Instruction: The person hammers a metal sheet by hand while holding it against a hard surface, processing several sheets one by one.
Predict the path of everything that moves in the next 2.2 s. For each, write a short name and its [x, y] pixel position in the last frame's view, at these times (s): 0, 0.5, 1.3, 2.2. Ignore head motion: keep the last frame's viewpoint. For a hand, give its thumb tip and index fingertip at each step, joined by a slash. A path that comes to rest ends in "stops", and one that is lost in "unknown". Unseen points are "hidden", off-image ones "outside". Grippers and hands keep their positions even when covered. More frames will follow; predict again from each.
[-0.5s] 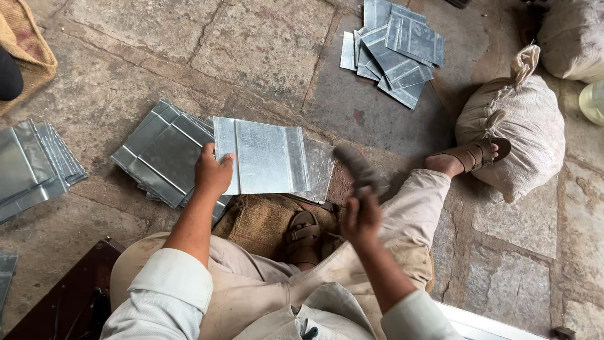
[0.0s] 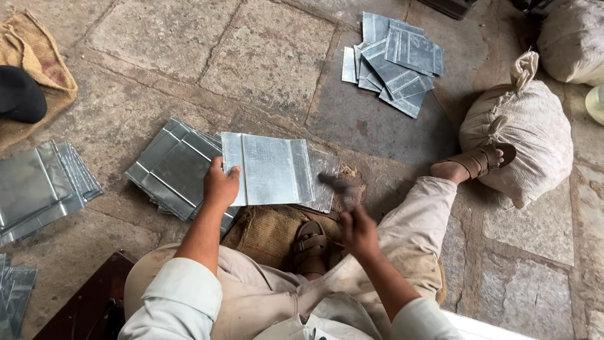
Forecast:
hammer: [342, 192] [326, 192] [324, 183] [335, 162]
right hand: [344, 210]/[346, 208] [341, 205]/[341, 200] [335, 194]/[336, 195] [341, 186]/[342, 185]

